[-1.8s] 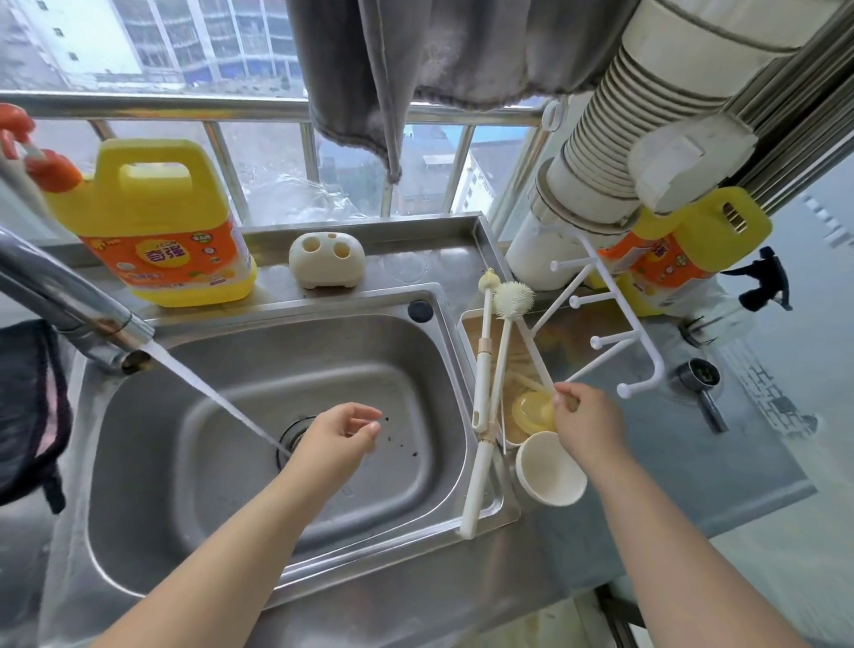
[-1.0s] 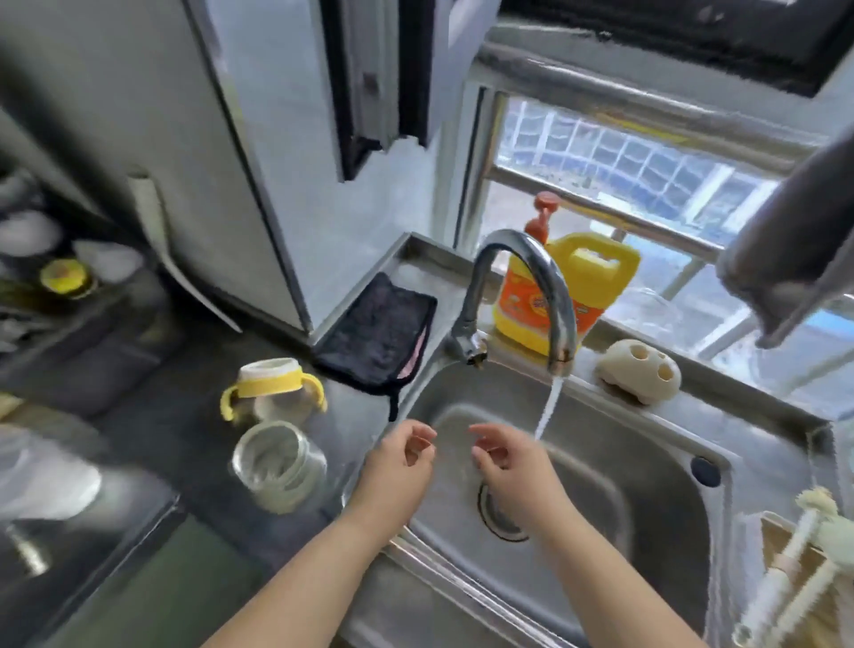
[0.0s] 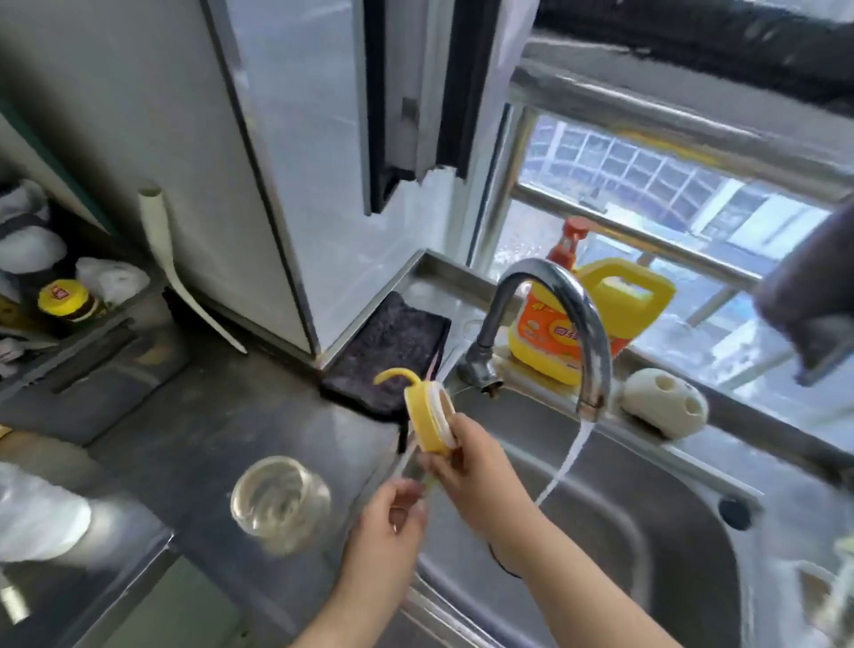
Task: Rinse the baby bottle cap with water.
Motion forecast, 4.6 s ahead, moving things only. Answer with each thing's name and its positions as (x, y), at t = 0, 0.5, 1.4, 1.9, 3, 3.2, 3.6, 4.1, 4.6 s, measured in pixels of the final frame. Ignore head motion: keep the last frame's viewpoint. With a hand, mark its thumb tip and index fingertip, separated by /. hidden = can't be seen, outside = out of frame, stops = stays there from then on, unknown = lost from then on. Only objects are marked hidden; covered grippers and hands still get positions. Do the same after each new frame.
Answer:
white bottle collar with yellow handles: (428, 415) (552, 477) (552, 477) (555, 485) (554, 464) (573, 492) (561, 503) (542, 470) (542, 469)
left hand: (421, 507)/(427, 494) (552, 467)/(567, 483) (554, 487)/(553, 492) (578, 511)/(583, 476) (572, 499)/(570, 487) (593, 532)/(594, 511) (559, 439)/(572, 479) (523, 427)/(513, 394) (531, 415)/(520, 395)
right hand: (429, 457)/(439, 455) (560, 459)/(540, 494) (566, 449)/(546, 479) (584, 452)/(554, 490) (568, 499)/(587, 485) (573, 462)/(576, 441) (589, 462)/(582, 491) (565, 441)/(545, 447) (548, 452)/(571, 488)

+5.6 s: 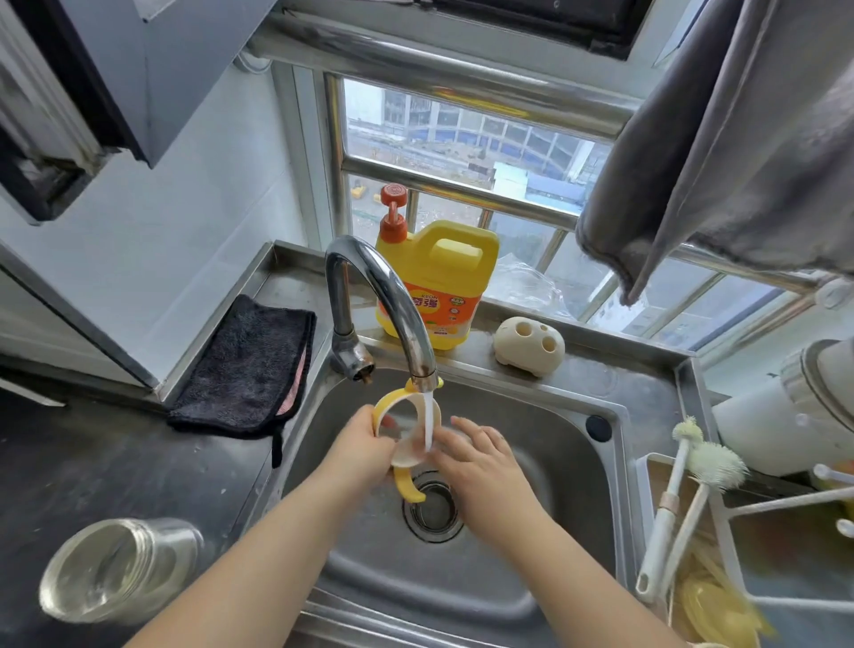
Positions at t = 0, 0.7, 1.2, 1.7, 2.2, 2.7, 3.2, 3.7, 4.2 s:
white bottle collar with yellow handles: (406, 428) (447, 419) (434, 410) (428, 430) (421, 424) (403, 410) (427, 429) (427, 441) (424, 455)
left hand: (389, 446)/(399, 427) (417, 411)/(416, 407) (411, 427)/(415, 404) (404, 437)/(408, 413) (410, 426)/(396, 402) (386, 416)/(390, 403) (406, 450)/(414, 438) (419, 474)/(424, 428) (389, 429)/(414, 452)
right hand: (442, 491)/(418, 453) (442, 436)/(421, 441) (419, 430)/(405, 436) (440, 439)/(431, 444) (445, 418)/(436, 436) (407, 441)/(425, 412) (439, 432)/(428, 436) (442, 442)/(433, 443) (430, 439)/(427, 461)

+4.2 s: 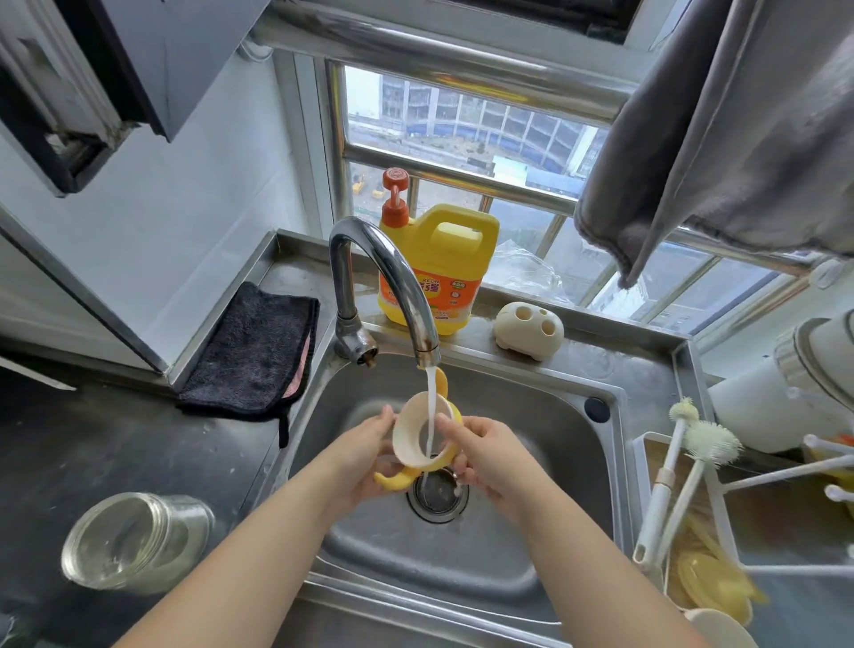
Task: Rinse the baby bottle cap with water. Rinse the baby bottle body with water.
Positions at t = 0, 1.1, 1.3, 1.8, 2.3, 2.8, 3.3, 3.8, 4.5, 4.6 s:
white bottle collar with yellow handles: (427, 433) (576, 468) (683, 453) (836, 529) (819, 537) (806, 545) (820, 557) stops
clear glass baby bottle body: (136, 541) (136, 541) (136, 541) (136, 541) (136, 541) (136, 541) (136, 541) (136, 541) (253, 466) (328, 459)
left hand: (393, 408)/(417, 431) (574, 469)/(580, 485) (711, 466)/(706, 500) outside (831, 553)/(847, 585) (789, 556)/(786, 608) (619, 483)/(627, 489) (274, 466)/(279, 454) (271, 498)/(243, 424) (340, 514)/(325, 413)
right hand: (433, 416)/(431, 438) (586, 503)/(586, 468) (689, 528)/(694, 488) outside outside outside (701, 491)/(707, 456) (351, 422)/(337, 416) (309, 457)/(281, 459) (371, 447)/(353, 450)

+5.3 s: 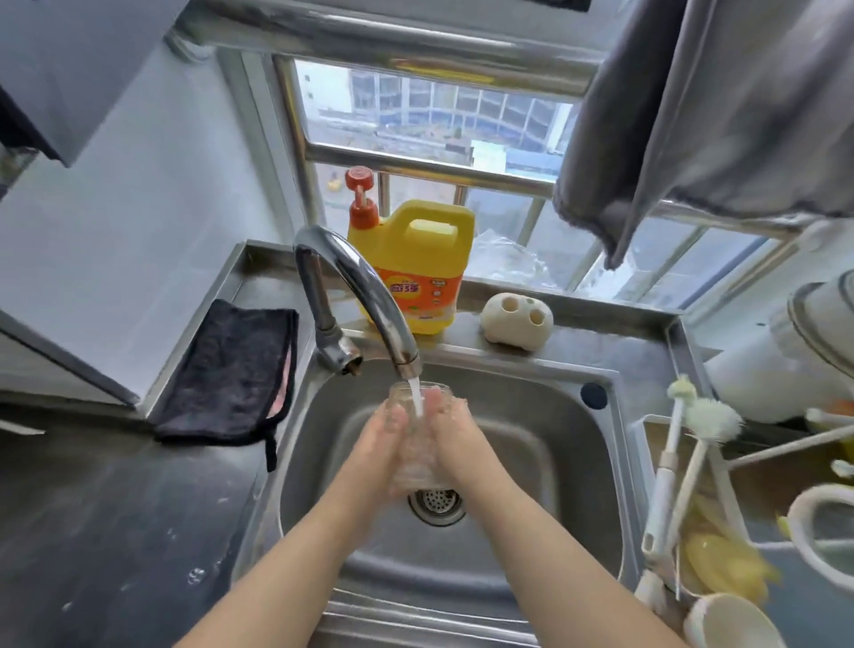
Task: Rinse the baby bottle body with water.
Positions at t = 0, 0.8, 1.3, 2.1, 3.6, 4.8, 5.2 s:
clear glass baby bottle body: (419, 436) (408, 431) (412, 417) (404, 431) (432, 419) (405, 459) (415, 464)
left hand: (414, 392)/(428, 399) (400, 411)/(378, 402) (434, 426)/(373, 375) (403, 398)/(386, 397) (454, 449)/(407, 380) (422, 417)/(405, 411) (443, 456)/(428, 431)
right hand: (420, 379)/(411, 406) (419, 400)/(440, 425) (443, 395)/(438, 431) (440, 417)/(427, 419) (479, 416)/(448, 433) (408, 477)/(418, 482) (428, 395)/(426, 433)

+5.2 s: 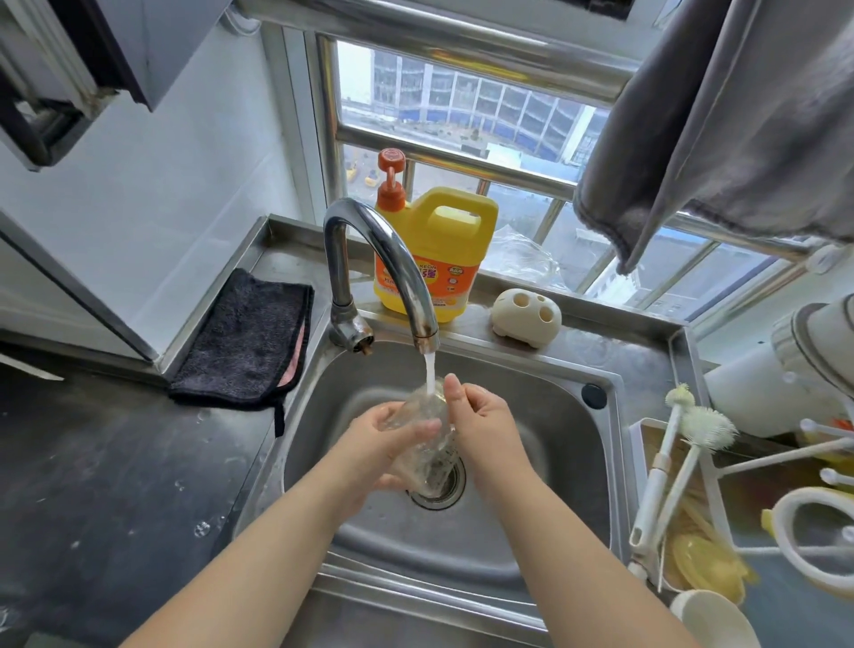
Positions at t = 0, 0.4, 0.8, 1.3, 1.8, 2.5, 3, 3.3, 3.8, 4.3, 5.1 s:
clear glass baby bottle body: (422, 438) (401, 424) (402, 421) (404, 410) (412, 416) (417, 415) (412, 414) (418, 408) (402, 415) (427, 416) (448, 470)
left hand: (450, 432)/(436, 410) (422, 423)/(395, 377) (425, 444)/(417, 376) (431, 437)/(417, 370) (425, 456)/(421, 376) (430, 455)/(429, 381) (428, 457)/(415, 377) (431, 442)/(395, 360) (423, 447)/(415, 375) (436, 464)/(424, 402) (433, 423)/(463, 473)
right hand: (439, 374)/(433, 412) (430, 393)/(420, 411) (424, 390)/(414, 399) (419, 401)/(417, 415) (417, 424)/(410, 423) (434, 447)/(434, 448) (429, 435)/(422, 435) (410, 413)/(402, 418) (396, 422)/(441, 355) (404, 455)/(433, 386) (447, 417)/(453, 455)

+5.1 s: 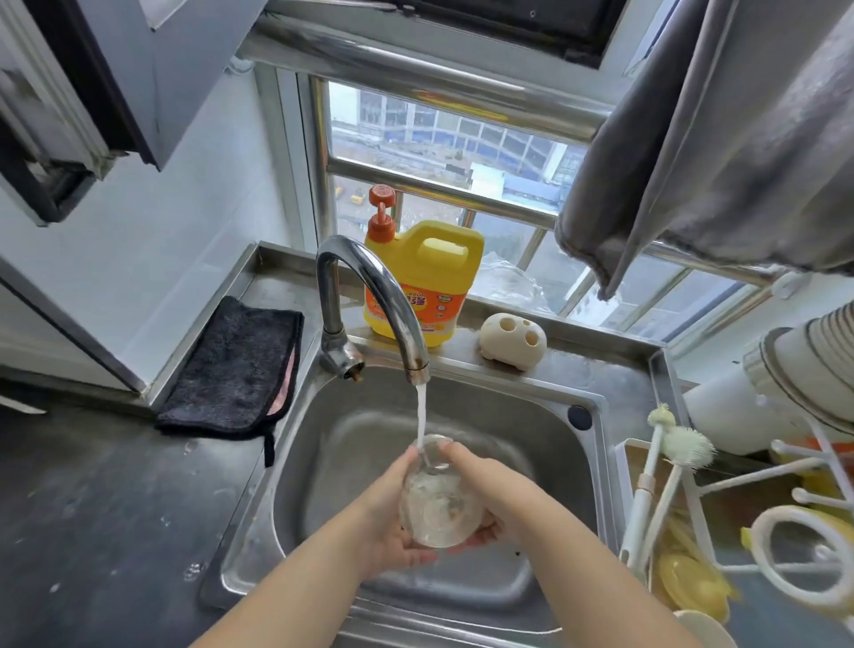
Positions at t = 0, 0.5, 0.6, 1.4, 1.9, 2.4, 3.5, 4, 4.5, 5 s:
clear glass baby bottle body: (439, 497) (424, 441) (416, 435) (414, 450) (430, 452) (434, 465) (409, 445) (406, 430) (401, 458) (421, 457)
left hand: (424, 450)/(455, 499) (429, 482)/(412, 414) (421, 479)/(401, 410) (427, 495)/(413, 409) (421, 507)/(396, 400) (422, 496)/(409, 405) (412, 484)/(419, 406) (425, 471)/(402, 404) (417, 509)/(398, 429) (446, 513)/(425, 428)
right hand: (438, 444)/(444, 481) (408, 479)/(421, 402) (389, 473)/(419, 381) (424, 444)/(410, 421) (429, 427)/(424, 417) (440, 444)/(422, 427) (414, 487)/(400, 471) (409, 466)/(412, 448) (653, 472)/(667, 458) (669, 483)/(666, 492)

